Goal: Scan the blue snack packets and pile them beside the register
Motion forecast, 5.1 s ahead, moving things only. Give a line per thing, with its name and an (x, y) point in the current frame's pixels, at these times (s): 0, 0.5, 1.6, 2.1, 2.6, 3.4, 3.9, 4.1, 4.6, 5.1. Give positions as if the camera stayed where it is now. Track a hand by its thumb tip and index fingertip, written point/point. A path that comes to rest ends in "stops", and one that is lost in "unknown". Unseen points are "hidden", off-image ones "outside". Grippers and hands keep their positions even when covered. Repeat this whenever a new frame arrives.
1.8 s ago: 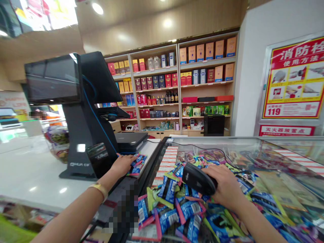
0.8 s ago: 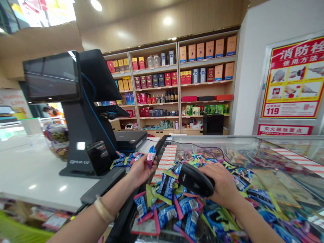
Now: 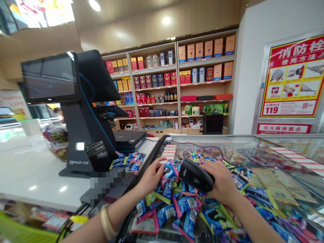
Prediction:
blue snack packet with pink ends: (134, 165) hidden (153, 157) (163, 158) (169, 168) (169, 174) stops
blue snack packet with green ends: hidden hidden hidden (139, 157) (139, 157) (143, 157) (148, 146) (153, 144) (163, 151) (164, 153)
left hand: (166, 167)/(168, 161) (142, 164)/(138, 157) (153, 162)/(152, 150) (163, 164)/(163, 150) (168, 174)/(168, 159) (139, 160)/(146, 156) (147, 151)/(150, 145) (155, 146)/(151, 141) (162, 154)/(163, 152) (162, 155)/(165, 154)

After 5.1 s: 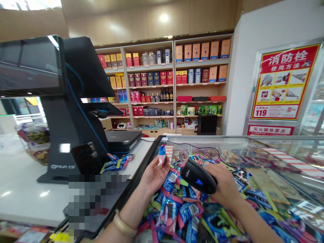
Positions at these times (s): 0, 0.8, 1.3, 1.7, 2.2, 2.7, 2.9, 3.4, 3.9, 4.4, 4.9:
black handheld barcode scanner: (198, 177) (201, 172) (200, 170) (203, 170) (205, 172) (205, 173) (205, 173) (200, 177) (196, 178) (199, 177) (199, 177)
blue snack packet with green ends: (162, 155) (169, 181) hidden hidden hidden hidden hidden hidden hidden hidden hidden
blue snack packet with pink ends: hidden hidden hidden hidden hidden (120, 156) (128, 149) (158, 159) (163, 165) (173, 173) (172, 180)
blue snack packet with green ends: hidden hidden hidden hidden hidden hidden hidden (108, 168) (108, 168) (108, 168) (116, 165)
left hand: (160, 157)/(163, 156) (165, 229)/(161, 183) (171, 209)/(173, 172) (150, 190)/(155, 164) (120, 158)/(118, 158) (119, 158)/(119, 152) (127, 155)/(125, 146) (159, 165)/(158, 157) (163, 170)/(162, 163) (172, 177)/(174, 168) (126, 165)/(130, 154)
right hand: (204, 180)/(199, 173) (206, 176)/(203, 168) (206, 174)/(202, 166) (207, 174)/(204, 166) (207, 176)/(206, 168) (208, 177)/(206, 169) (209, 176)/(206, 169) (207, 180)/(201, 172) (204, 181)/(197, 175) (207, 180)/(200, 173) (206, 181)/(200, 174)

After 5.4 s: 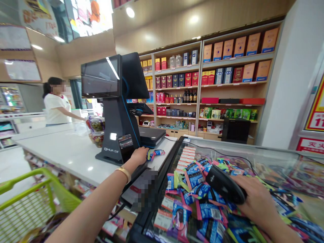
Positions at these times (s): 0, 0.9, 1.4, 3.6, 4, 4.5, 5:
black handheld barcode scanner: (225, 185) (224, 184) (221, 187) (224, 186) (224, 185) (222, 190) (219, 192)
blue snack packet with green ends: (150, 155) (183, 156) (188, 160) (194, 180) (194, 180) (194, 180) hidden
blue snack packet with pink ends: (151, 156) (151, 156) (151, 156) hidden (173, 152) (180, 164) (181, 167)
left hand: (144, 157)/(149, 152) (185, 163)/(180, 148) (186, 168)/(188, 152) (153, 159)/(158, 152) (168, 148)/(167, 147) (180, 159)/(181, 157) (182, 160)/(182, 159)
right hand: (235, 190)/(226, 180) (234, 190)/(226, 180) (226, 189)/(223, 183) (234, 192)/(226, 180) (234, 190)/(226, 180) (227, 192)/(223, 183) (227, 194)/(220, 187)

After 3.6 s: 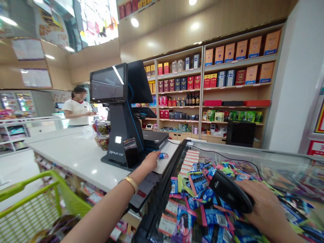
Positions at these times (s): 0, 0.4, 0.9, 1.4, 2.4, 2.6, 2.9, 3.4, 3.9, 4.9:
black handheld barcode scanner: (230, 191) (230, 190) (228, 195) (224, 197) (232, 190) (233, 191) (232, 192) (229, 191) (224, 189) (227, 189)
blue snack packet with pink ends: hidden (177, 156) (184, 168) (185, 171) (201, 176) (201, 176) (201, 176) (201, 176) hidden hidden
blue snack packet with pink ends: (163, 156) (163, 156) (163, 156) (163, 156) (163, 156) (165, 154) (166, 155) (180, 156) (193, 167) hidden
left hand: (156, 162)/(161, 155) (172, 151)/(171, 150) (184, 162)/(185, 160) (186, 163)/(186, 162) (165, 155)/(163, 149) (163, 157)/(162, 154) (164, 159)/(162, 156) (178, 160)/(177, 147) (190, 174)/(190, 157) (201, 233)/(189, 180)
right hand: (241, 197)/(232, 185) (240, 195)/(231, 184) (233, 197)/(228, 187) (233, 199)/(226, 192) (237, 197)/(233, 183) (236, 199)/(233, 184) (237, 198)/(232, 185) (232, 197)/(230, 185) (226, 196)/(227, 187) (236, 194)/(229, 184)

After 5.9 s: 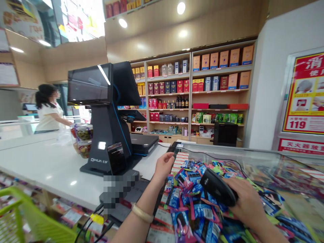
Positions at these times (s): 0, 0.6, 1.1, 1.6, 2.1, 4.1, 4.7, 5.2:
black handheld barcode scanner: (218, 187) (222, 187) (221, 188) (220, 189) (217, 193) stops
blue snack packet with green ends: hidden hidden (189, 168) (182, 159) (182, 162) (146, 168) stops
blue snack packet with pink ends: hidden hidden hidden hidden hidden (182, 179) (181, 176) (172, 163)
left hand: (175, 158)/(176, 156) (183, 173)/(181, 163) (191, 177)/(191, 166) (182, 168)/(183, 162) (181, 170)/(181, 157) (164, 160)/(161, 154) (184, 183)/(185, 174) (171, 160)/(170, 156)
right hand: (227, 192)/(220, 183) (230, 193)/(222, 182) (229, 192)/(222, 182) (228, 193)/(222, 182) (222, 195)/(218, 187) (223, 198)/(219, 184) (221, 202)/(219, 184) (223, 199)/(219, 184)

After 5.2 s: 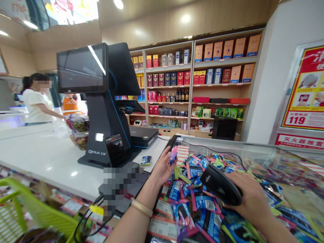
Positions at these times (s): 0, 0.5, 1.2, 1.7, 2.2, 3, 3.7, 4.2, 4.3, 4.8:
blue snack packet with pink ends: (173, 155) (172, 151) (177, 160) (176, 160) (180, 163) (143, 156) (138, 157) stops
blue snack packet with pink ends: hidden hidden hidden hidden hidden hidden hidden (186, 171) (186, 169) (181, 157)
left hand: (171, 153)/(170, 148) (167, 151)/(173, 151) (174, 154)/(183, 161) (176, 153)/(178, 163) (178, 154)/(181, 166) (153, 153)/(151, 151) (187, 168)/(187, 159) (192, 172)/(193, 167) (191, 169)/(190, 166) (182, 159)/(176, 154)

